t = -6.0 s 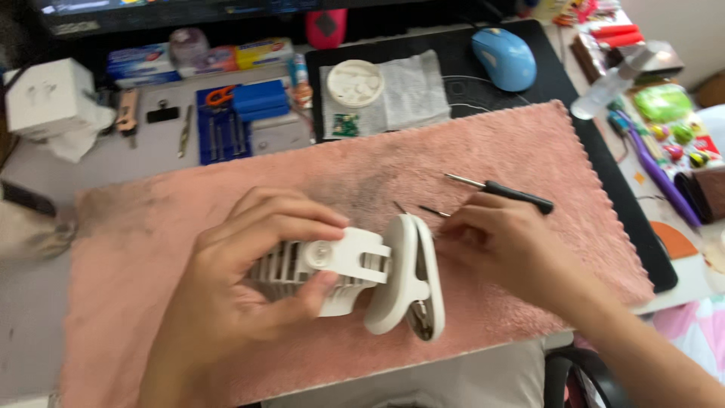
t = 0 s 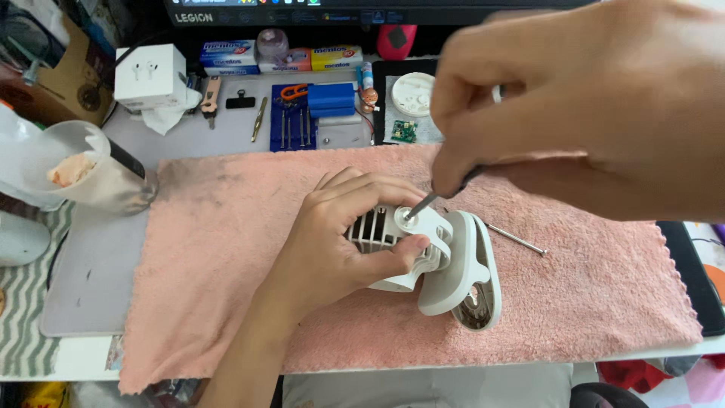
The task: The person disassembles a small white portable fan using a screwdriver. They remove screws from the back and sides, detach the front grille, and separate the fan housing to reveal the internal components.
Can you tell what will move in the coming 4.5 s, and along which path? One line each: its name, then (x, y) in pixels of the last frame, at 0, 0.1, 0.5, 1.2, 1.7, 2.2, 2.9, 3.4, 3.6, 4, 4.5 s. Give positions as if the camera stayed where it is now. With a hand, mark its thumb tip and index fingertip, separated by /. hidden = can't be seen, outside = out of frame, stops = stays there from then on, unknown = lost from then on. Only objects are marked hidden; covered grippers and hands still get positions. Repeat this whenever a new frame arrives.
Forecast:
white clip base with curved bracket: (460, 270) (463, 270) (469, 271) (467, 273) (444, 295) (435, 300) (440, 284) (442, 293) (435, 289) (423, 273) (408, 273)
black-handled screwdriver: hidden hidden (523, 148) (551, 181) (562, 194) stops
small silver screw: hidden hidden (408, 219) (406, 214) (408, 229) hidden hidden (422, 226) hidden hidden hidden
left hand: (423, 246)/(423, 213) (425, 245)/(424, 216) (428, 245)/(425, 216) (425, 245)/(417, 185) (419, 258)/(417, 206) (402, 266)/(401, 221) (411, 262)/(399, 219) (411, 267)/(397, 229) (408, 265)/(394, 229) (404, 267)/(393, 222) (399, 265)/(403, 232)

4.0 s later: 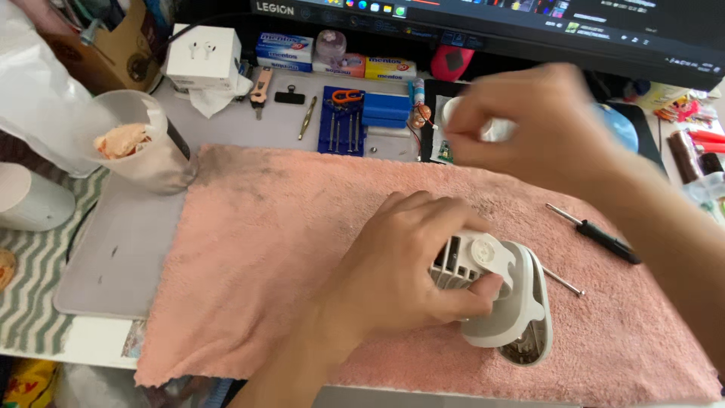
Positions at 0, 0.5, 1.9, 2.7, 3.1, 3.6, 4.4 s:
white round fan head: (455, 263) (451, 270) (455, 267) (449, 264) (463, 272) (386, 220) (310, 165)
white clip base with curved bracket: (510, 304) (496, 302) (539, 291) (525, 290) (515, 298) (522, 290) (447, 252)
left hand: (491, 295)/(476, 247) (488, 292)/(490, 259) (506, 256)/(476, 240) (499, 262)/(462, 240) (519, 280)/(480, 254) (338, 142)/(361, 171) (281, 137)/(322, 136)
right hand: (461, 148)/(469, 157) (397, 149)/(399, 144) (483, 366)/(490, 358) (533, 189)/(515, 195) (496, 343)/(497, 251) (521, 329)/(514, 272) (451, 281)/(432, 227)

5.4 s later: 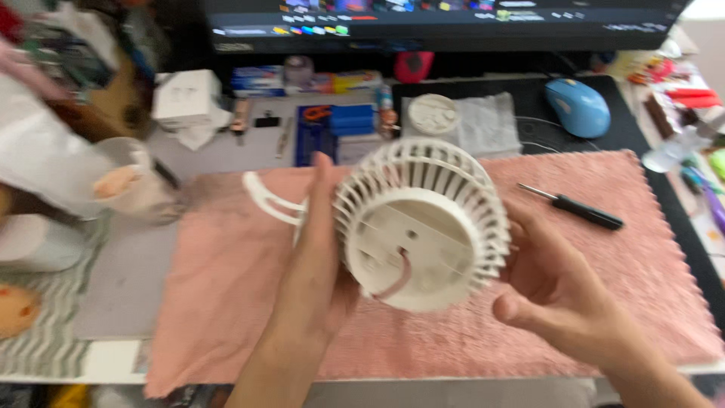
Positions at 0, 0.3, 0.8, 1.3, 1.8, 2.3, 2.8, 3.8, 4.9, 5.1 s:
white round fan head: (421, 224) (486, 235) (467, 244) (467, 246) (476, 256) (476, 258) (476, 252) (487, 231) (455, 250) (436, 233)
left hand: (318, 155)/(393, 176) (417, 198)/(453, 204) (405, 227)/(436, 229) (403, 232)/(432, 232) (422, 232)/(446, 226) (406, 235)/(445, 234) (489, 291)/(437, 210) (512, 305)/(430, 191) (436, 243)/(434, 233) (405, 229)/(426, 231)
right hand: (502, 311)/(477, 200) (542, 276)/(513, 226) (525, 270)/(508, 219) (523, 263)/(501, 223) (542, 249)/(528, 301) (544, 245)/(529, 309) (529, 255)/(521, 310) (532, 290)/(528, 235) (559, 240)/(532, 245) (535, 244)/(531, 233)

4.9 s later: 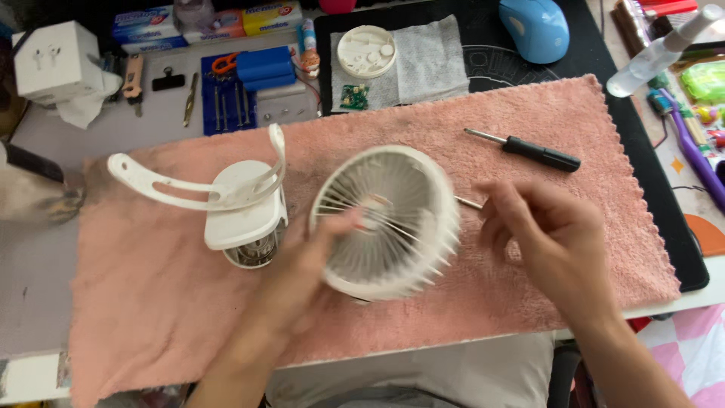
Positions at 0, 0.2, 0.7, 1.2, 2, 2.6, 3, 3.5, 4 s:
white round fan head: (383, 222) (363, 204) (375, 216) (382, 220) (386, 221) (392, 220) stops
left hand: (356, 220)/(362, 203) (322, 205)/(354, 202) (358, 223)/(359, 195) (379, 248)/(346, 184) (388, 246)/(350, 184) (399, 247)/(354, 191) (392, 243)/(353, 188) (390, 240)/(353, 185) (397, 244)/(353, 189)
right hand: (497, 198)/(471, 204) (474, 203)/(471, 190) (437, 237)/(441, 225) (500, 238)/(502, 210) (456, 258)/(448, 243) (437, 276)/(435, 253) (450, 253)/(441, 238) (453, 252)/(446, 231) (450, 257)/(446, 241)

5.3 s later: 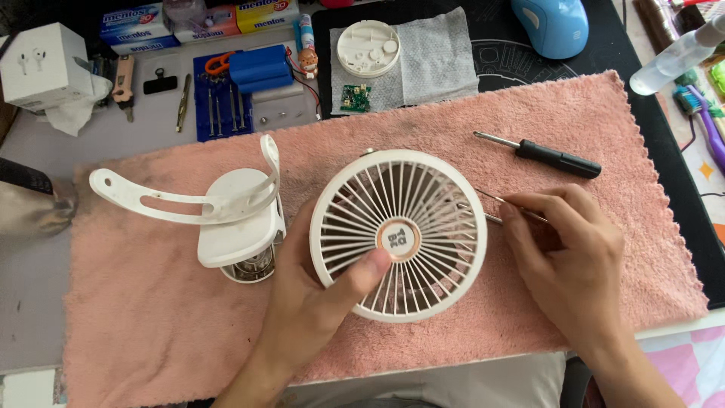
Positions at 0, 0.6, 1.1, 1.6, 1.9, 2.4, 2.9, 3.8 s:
white round fan head: (398, 236) (414, 267) (403, 287) (359, 320) (334, 301) (348, 255) (338, 213) (329, 212)
thin silver precision screwdriver: (510, 205) (504, 207) (497, 204) (490, 201) stops
left hand: (383, 259)/(367, 203) (388, 317)/(357, 212) (366, 326)/(353, 206) (331, 210)/(354, 210) (258, 312)/(332, 194) (290, 276)/(347, 216) (289, 242)/(350, 177) (245, 237)/(374, 197)
right hand: (509, 212)/(506, 208) (500, 215)/(498, 206) stops

